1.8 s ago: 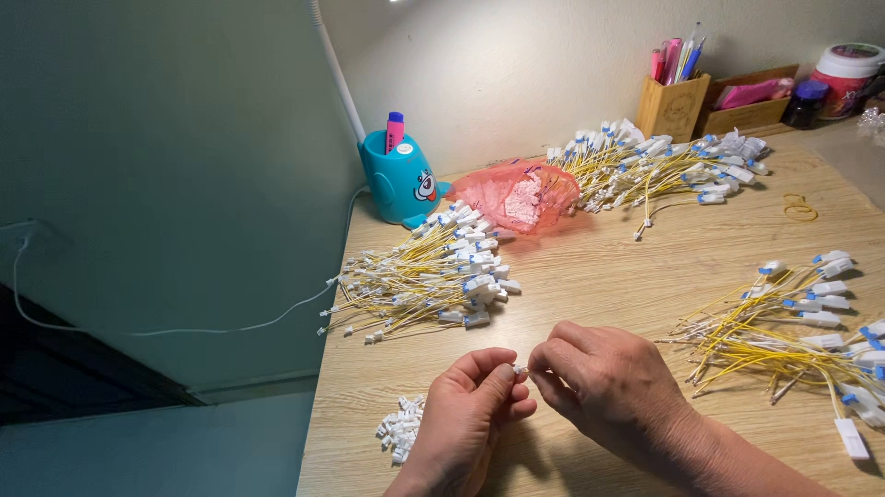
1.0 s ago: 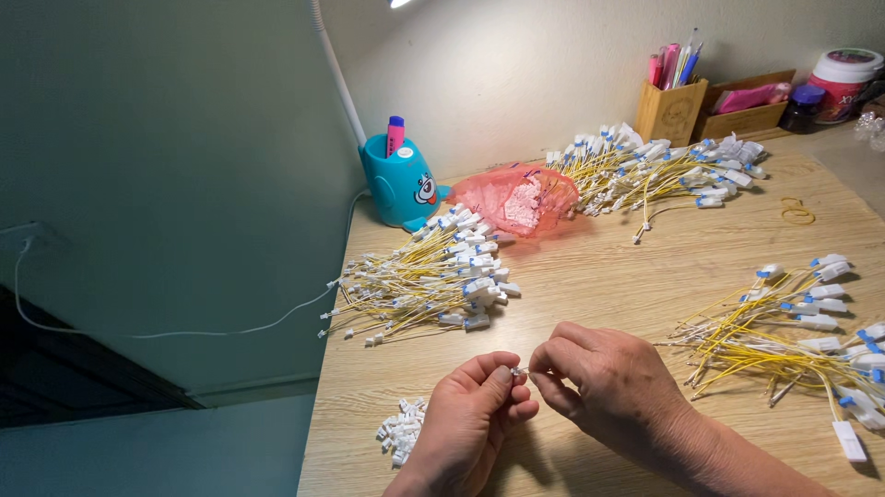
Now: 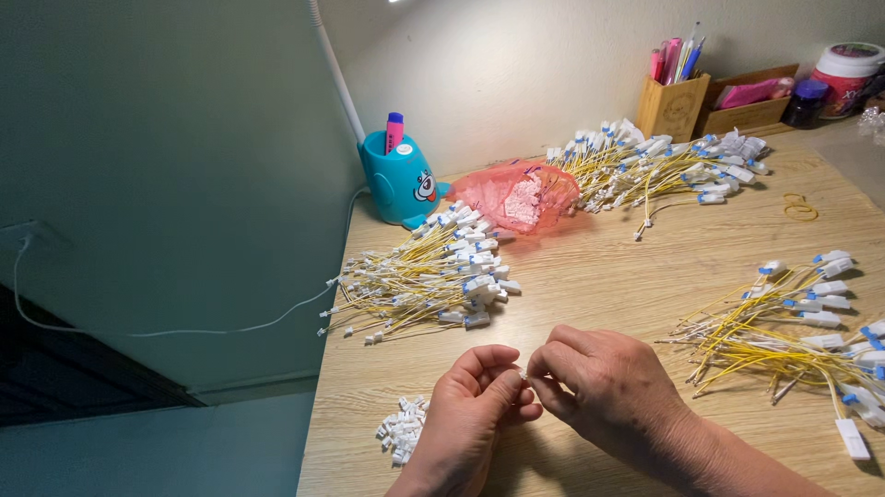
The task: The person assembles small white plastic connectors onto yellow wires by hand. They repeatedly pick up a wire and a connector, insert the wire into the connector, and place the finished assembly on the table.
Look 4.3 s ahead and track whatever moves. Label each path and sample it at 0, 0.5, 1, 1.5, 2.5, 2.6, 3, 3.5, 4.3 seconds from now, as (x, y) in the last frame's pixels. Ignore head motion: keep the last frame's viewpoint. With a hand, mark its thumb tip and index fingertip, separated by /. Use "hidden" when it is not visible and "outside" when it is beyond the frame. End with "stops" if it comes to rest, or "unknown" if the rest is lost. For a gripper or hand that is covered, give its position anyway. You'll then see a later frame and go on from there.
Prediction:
yellow wire pair with white and blue plug: (528, 377) (542, 350) (540, 333) (557, 319) (548, 320) (549, 319) (546, 319) (451, 269) hidden
small white connector: (523, 376) (510, 363) (483, 349) (487, 348) (483, 346) (483, 345) (480, 343) hidden hidden
left hand: (523, 374)/(515, 358) (510, 364)/(511, 348) (477, 349)/(486, 338) (484, 351)/(487, 338) (476, 344)/(465, 326) (479, 345)/(465, 323) (475, 343)/(462, 322) (389, 312)/(380, 299) (443, 334)/(433, 310)
right hand: (534, 376)/(545, 381) (534, 365)/(539, 341) (579, 340)/(579, 349) (611, 314)/(597, 304) (603, 287)/(594, 296) (606, 286)/(594, 291) (607, 286)/(593, 289) (510, 229)/(506, 231) (760, 210)/(744, 209)

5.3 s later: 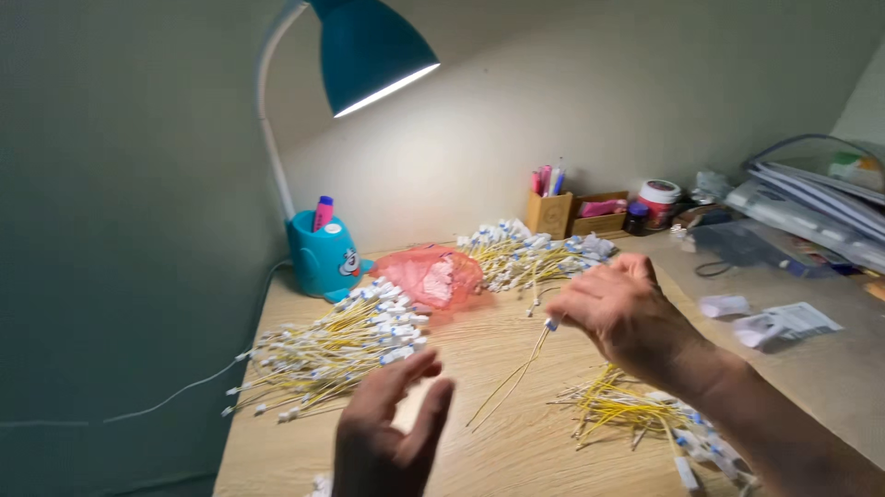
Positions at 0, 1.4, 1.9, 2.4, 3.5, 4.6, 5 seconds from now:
yellow wire pair with white and blue plug: (523, 366) (478, 332) (465, 346) (466, 349) (464, 338) stops
left hand: (445, 386)/(432, 353) (475, 347)/(477, 363) (454, 371)/(453, 377) (404, 350)/(431, 354) (471, 349)/(472, 365) (466, 378)/(464, 368) (457, 354)/(462, 357)
right hand: (560, 311)/(552, 317) (468, 340)/(480, 360) (466, 322)/(483, 341) (477, 311)/(495, 333) (462, 321)/(469, 349) stops

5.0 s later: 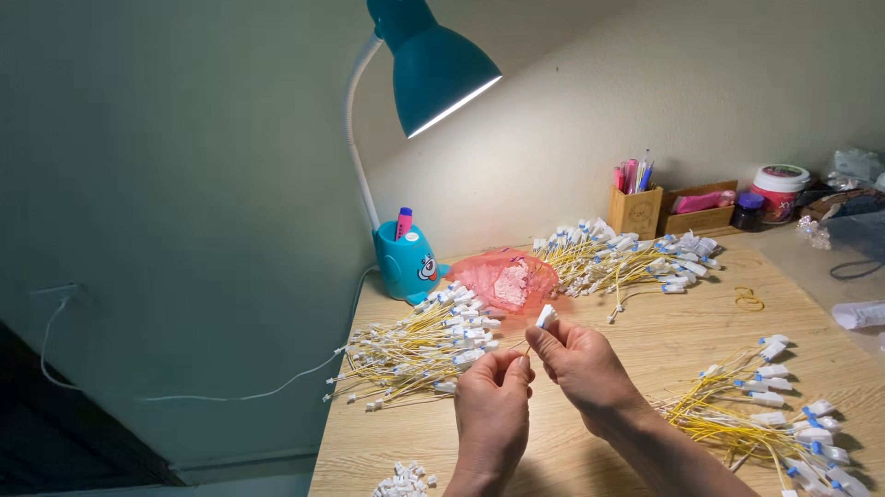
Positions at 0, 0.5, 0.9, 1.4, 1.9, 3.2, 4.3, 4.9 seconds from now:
yellow wire pair with white and blue plug: (530, 347) (529, 357) (529, 354) (525, 353) (537, 374) (527, 385) (522, 383) (539, 416)
left hand: (524, 357)/(529, 361) (509, 392)/(503, 384) (534, 367)/(536, 372) (514, 367)/(522, 372) (501, 403)/(505, 409) (481, 405)/(474, 390) (462, 398)/(456, 379) (480, 420)/(479, 396)
right hand: (529, 329)/(538, 351) (533, 327)/(547, 350) (529, 337)/(536, 360) (528, 337)/(535, 357) (560, 343)/(579, 365) (582, 357)/(577, 371) (583, 360)/(573, 373) (589, 386)/(616, 371)

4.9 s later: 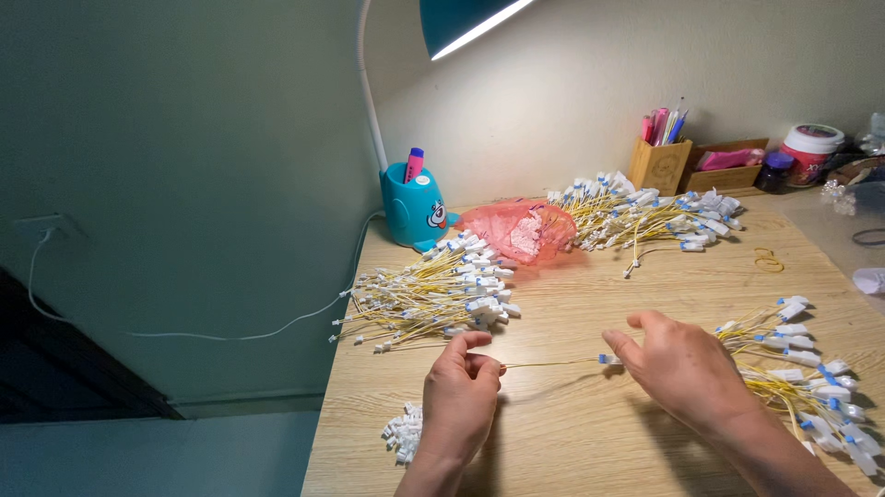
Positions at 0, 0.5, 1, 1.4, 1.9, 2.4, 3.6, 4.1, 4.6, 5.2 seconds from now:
yellow wire pair with white and blue plug: (556, 363) (515, 370) (568, 371) (567, 367) (524, 376) (555, 407) (557, 400) (557, 397) (524, 361) (526, 362)
left hand: (495, 364)/(494, 341) (499, 366)/(500, 343) (504, 368)/(501, 345) (504, 365)/(501, 344) (514, 372)/(513, 351) (531, 402)/(517, 365) (499, 353)/(501, 353) (519, 359)/(515, 352) (512, 363)/(513, 359) (516, 365)/(518, 365)
right hand: (608, 336)/(634, 324) (522, 368)/(517, 379) (588, 288)/(572, 300) (579, 335)/(572, 341) (526, 371)/(523, 386) (534, 364)/(535, 377) (529, 362)/(532, 375) (534, 357)/(535, 370) (534, 362)/(538, 364) (539, 361)/(541, 366)

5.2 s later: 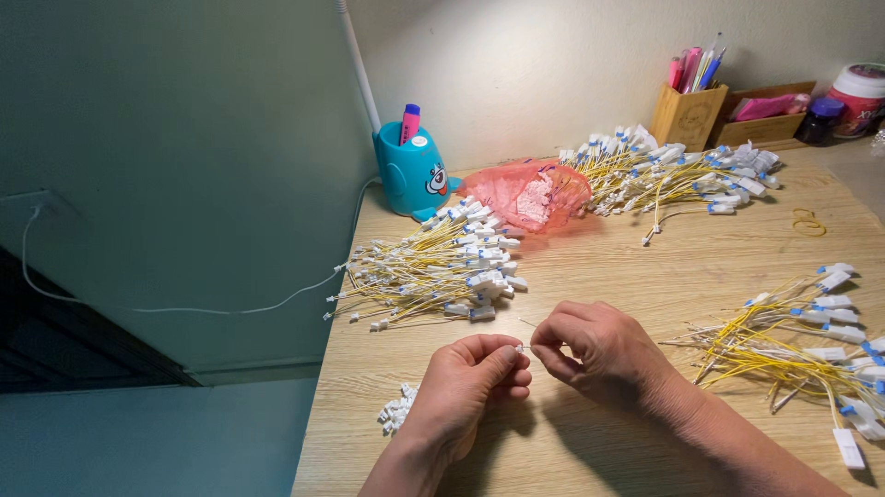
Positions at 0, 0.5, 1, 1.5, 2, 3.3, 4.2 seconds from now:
small white connector: (520, 348) (523, 353) (526, 345) (499, 333) (499, 339) (517, 351) (518, 355)
left hand: (519, 348)/(521, 348) (518, 351)/(524, 357) (523, 346)/(525, 350) (497, 332)/(499, 335) (497, 337)/(500, 341) (515, 351)/(517, 353) (521, 354)/(521, 359)
right hand: (543, 344)/(546, 349) (533, 345)/(547, 360) (537, 344)/(544, 342) (545, 354)/(543, 353) (534, 348)/(532, 319) (532, 349)/(540, 348) (530, 345)/(543, 355)

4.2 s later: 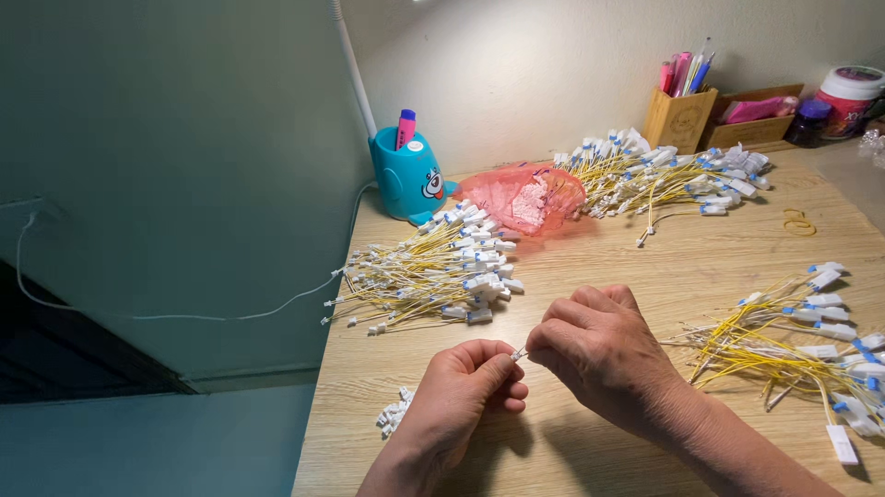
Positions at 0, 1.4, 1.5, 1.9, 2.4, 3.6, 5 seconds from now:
yellow wire pair with white and blue plug: (527, 352) (523, 357) (521, 355) (517, 360) (540, 328) (544, 314) (565, 318)
small white connector: (516, 356) (514, 357) (514, 355) (512, 360) (497, 343) (469, 332) hidden
left hand: (518, 356)/(518, 360) (513, 358)/(515, 362) (511, 352)/(511, 349) (516, 358)/(504, 345) (496, 341)/(488, 327) (466, 331)/(466, 320) (566, 319)/(562, 346)
right hand: (527, 347)/(540, 356) (520, 350)/(535, 361) (519, 349)/(529, 359) (514, 350)/(529, 366) (539, 348)/(538, 309) (598, 320)/(588, 304) (566, 304)/(586, 343)

